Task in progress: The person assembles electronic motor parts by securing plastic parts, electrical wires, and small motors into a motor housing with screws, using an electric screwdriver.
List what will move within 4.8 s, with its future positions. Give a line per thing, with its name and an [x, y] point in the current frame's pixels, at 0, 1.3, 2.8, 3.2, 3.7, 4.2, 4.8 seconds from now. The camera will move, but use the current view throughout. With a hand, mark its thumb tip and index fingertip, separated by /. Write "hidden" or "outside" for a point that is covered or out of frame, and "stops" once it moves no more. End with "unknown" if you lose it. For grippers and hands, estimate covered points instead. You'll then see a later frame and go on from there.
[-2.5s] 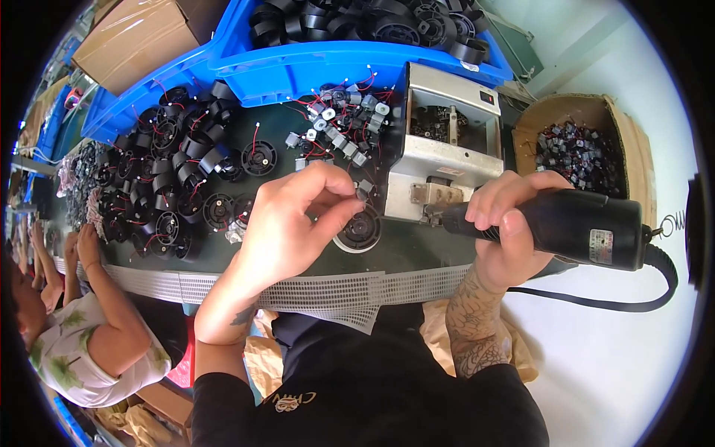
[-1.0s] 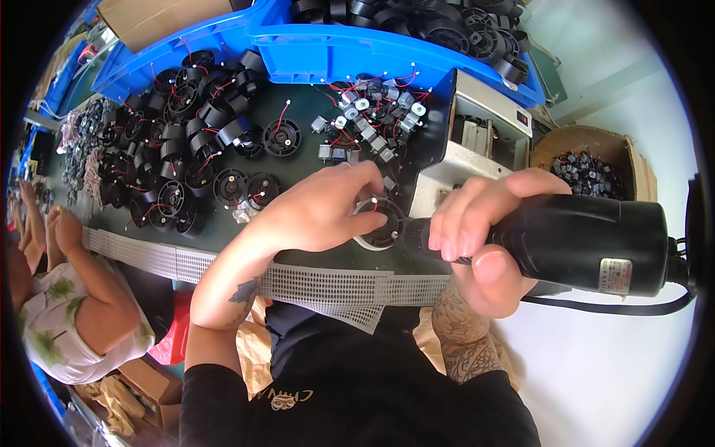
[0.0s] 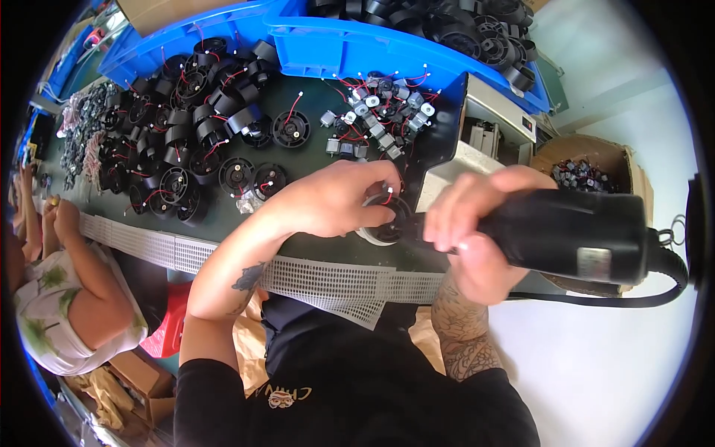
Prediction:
black electric screwdriver: [536, 232] [517, 218] [539, 234] [540, 232] [542, 229] [562, 240] [571, 238]
small motor with red wires: hidden hidden [338, 131] [353, 138] [390, 217] [384, 220] [383, 219]
left hand: [390, 221]/[391, 194] [318, 2]/outside [334, 141]/[320, 133] [353, 129]/[349, 127] [390, 209]/[395, 203] [374, 217]/[373, 212] [372, 214]/[367, 196]
right hand: [467, 245]/[500, 165] [450, 224]/[484, 183] [476, 236]/[507, 187] unknown

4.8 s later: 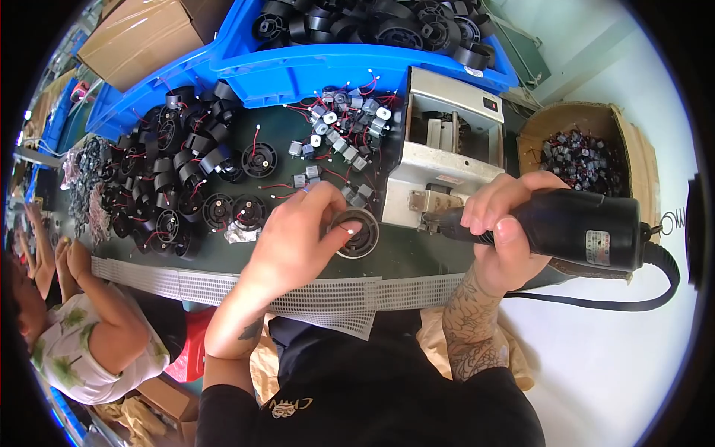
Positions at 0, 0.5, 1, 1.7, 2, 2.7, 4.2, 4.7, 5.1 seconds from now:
black electric screwdriver: [545, 226] [543, 240] [504, 204] [479, 190] [539, 210] [498, 208] [506, 212] [510, 208] [519, 209]
small motor with red wires: [299, 180] [299, 180] [299, 180] [299, 180] [299, 180] [299, 180] [311, 183] [349, 209] [350, 219]
left hand: [343, 229]/[334, 212] [358, 239]/[346, 205] [357, 230]/[358, 208] [354, 228]/[353, 203] [365, 250]/[338, 202] [230, 48]/[213, 22] [315, 201]/[313, 180] [349, 215]/[350, 190] [362, 246]/[358, 213]
right hand: [494, 221]/[529, 168] [474, 274]/[500, 182] [401, 228]/[427, 132] [365, 211]/[387, 144] [498, 230]/[505, 124] [425, 232]/[449, 174] [427, 234]/[456, 176] [430, 228]/[457, 173] [437, 225]/[467, 172]

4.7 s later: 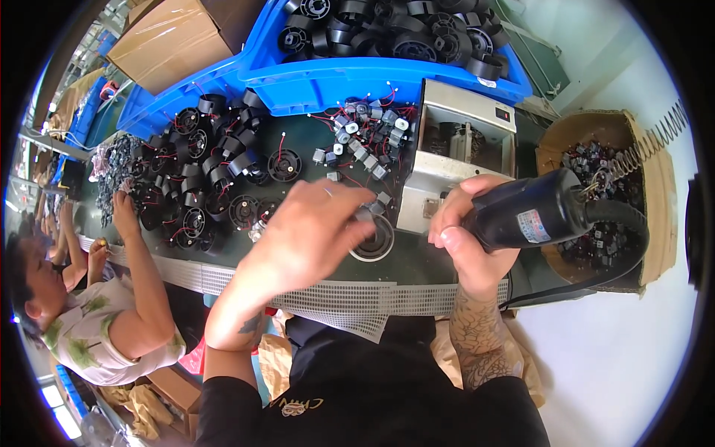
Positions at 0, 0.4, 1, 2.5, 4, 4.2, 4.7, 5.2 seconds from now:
black electric screwdriver: [516, 216] [525, 216] [557, 235] [465, 226] [529, 222] [517, 217] [523, 211] [529, 218]
round black motor housing: hidden hidden hidden hidden hidden hidden [334, 1] [366, 237]
small motor with red wires: [364, 215] [366, 225] [367, 237] [358, 236] hidden hidden hidden hidden
left hand: [363, 220]/[366, 196] [377, 250]/[373, 219] [370, 234]/[375, 216] [378, 236]/[380, 213] [346, 156]/[342, 147] [320, 25]/[313, 11] [350, 25]/outside [386, 245]/[354, 215]
right hand: [438, 234]/[465, 181] [445, 231]/[474, 179] [512, 230]/[538, 165] [371, 245]/[386, 181] [451, 244]/[482, 184] [442, 241]/[472, 184] [450, 230]/[478, 180] [452, 238]/[484, 180]

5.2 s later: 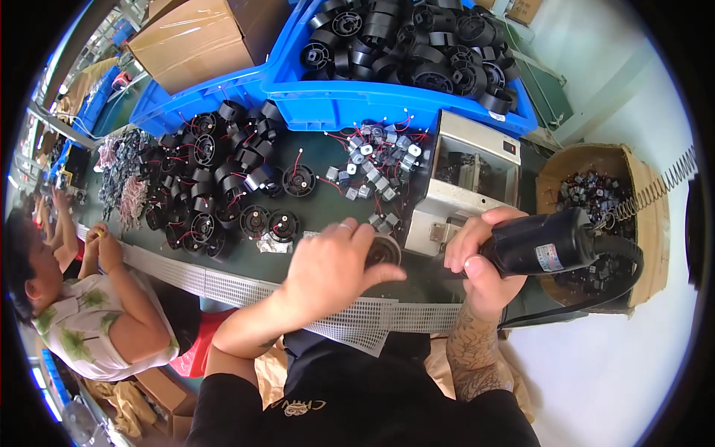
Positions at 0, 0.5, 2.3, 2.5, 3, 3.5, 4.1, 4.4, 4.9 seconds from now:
black electric screwdriver: [527, 245] [526, 243] [529, 242] [534, 245] [548, 254] [535, 261] [483, 250] [468, 249] [527, 259]
small motor with red wires: [364, 191] [355, 199] hidden [374, 255] [372, 255] [380, 255] [388, 253] [390, 254] [384, 253]
left hand: [393, 264]/[365, 234] [347, 212]/[343, 198] [382, 266]/[375, 247] [381, 264]/[374, 241] [376, 253]/[379, 233] [380, 255]/[391, 235] [385, 257]/[394, 237] [386, 257]/[394, 237] [370, 269]/[374, 216]
right hand: [459, 260]/[490, 209] [457, 257]/[487, 207] [458, 252]/[486, 205] [466, 253]/[495, 206] [503, 252]/[530, 200] [489, 276]/[512, 216] [408, 266]/[431, 198] [396, 259]/[415, 201] [500, 284]/[519, 199]

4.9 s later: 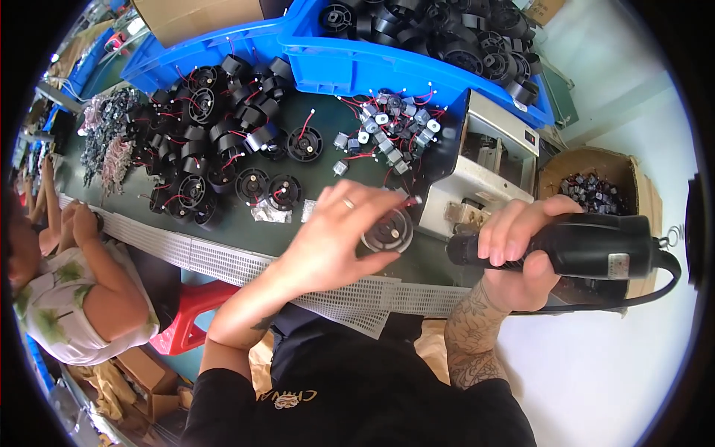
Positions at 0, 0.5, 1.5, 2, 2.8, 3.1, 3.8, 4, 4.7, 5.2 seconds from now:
black electric screwdriver: [561, 247] [536, 233] [547, 236] [549, 236] [576, 253] [572, 252] [569, 251] [545, 230] [548, 236] [559, 238]
round black motor housing: hidden hidden [399, 230] [401, 230] [405, 231] [400, 229] [392, 231] [387, 231] [389, 231] [217, 89]
small motor with red wires: [341, 168] [341, 168] [341, 168] [343, 181] [394, 227] [389, 228] [388, 231] [386, 231] [388, 231] hidden
left hand: [380, 245]/[393, 188] [283, 21]/[275, 1] [386, 224]/[388, 204] [346, 186]/[345, 168] [390, 231]/[382, 228] [385, 221]/[377, 203] [389, 229]/[393, 206] [389, 230]/[393, 205] [388, 236]/[383, 202] [234, 89]/[199, 64]
right hand: [537, 269]/[554, 188] [462, 249]/[496, 195] [489, 247]/[508, 194] [479, 245]/[510, 193] [524, 248]/[561, 204] [535, 241]/[560, 198] [500, 277]/[533, 184] [454, 243]/[489, 165] [476, 245]/[505, 164] [509, 249]/[538, 195]

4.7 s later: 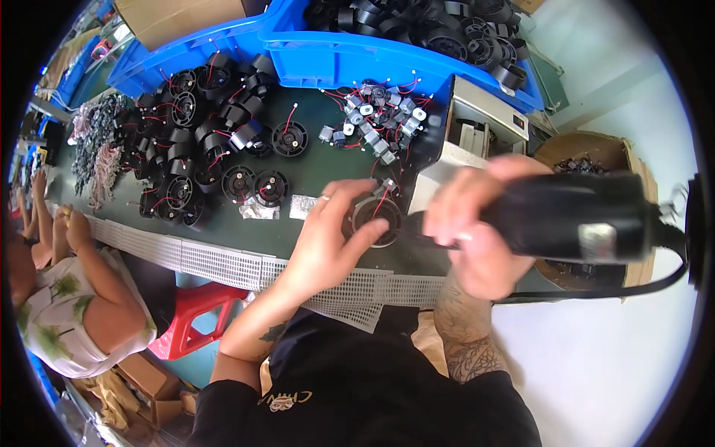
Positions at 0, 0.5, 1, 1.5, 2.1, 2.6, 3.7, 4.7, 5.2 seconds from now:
black electric screwdriver: [542, 219] [553, 222] [522, 208] [531, 209] [536, 213] [534, 209] [544, 216] [566, 234] [562, 241]
round black motor housing: [377, 221] [198, 86] hidden hidden hidden hidden hidden hidden hidden
round black motor housing: hidden hidden hidden outside [381, 221] [384, 221] [384, 221] [379, 220] [377, 220]
small motor with red wires: [326, 133] [326, 133] [326, 133] [326, 133] [326, 133] [333, 129] [382, 221] stops
left hand: [378, 227]/[370, 192] [217, 85]/[181, 64] [314, 10]/outside outside [374, 249]/[375, 219] [325, 128]/[326, 125] [377, 231]/[378, 225] [374, 225]/[362, 206] [365, 221]/[352, 200]
right hand: [465, 231]/[492, 146] [501, 235]/[530, 179] [453, 222]/[480, 178] [465, 219]/[492, 178] [467, 220]/[499, 176] [467, 215]/[494, 176] [477, 219]/[508, 176] [522, 219]/[548, 177] [520, 228]/[550, 186]

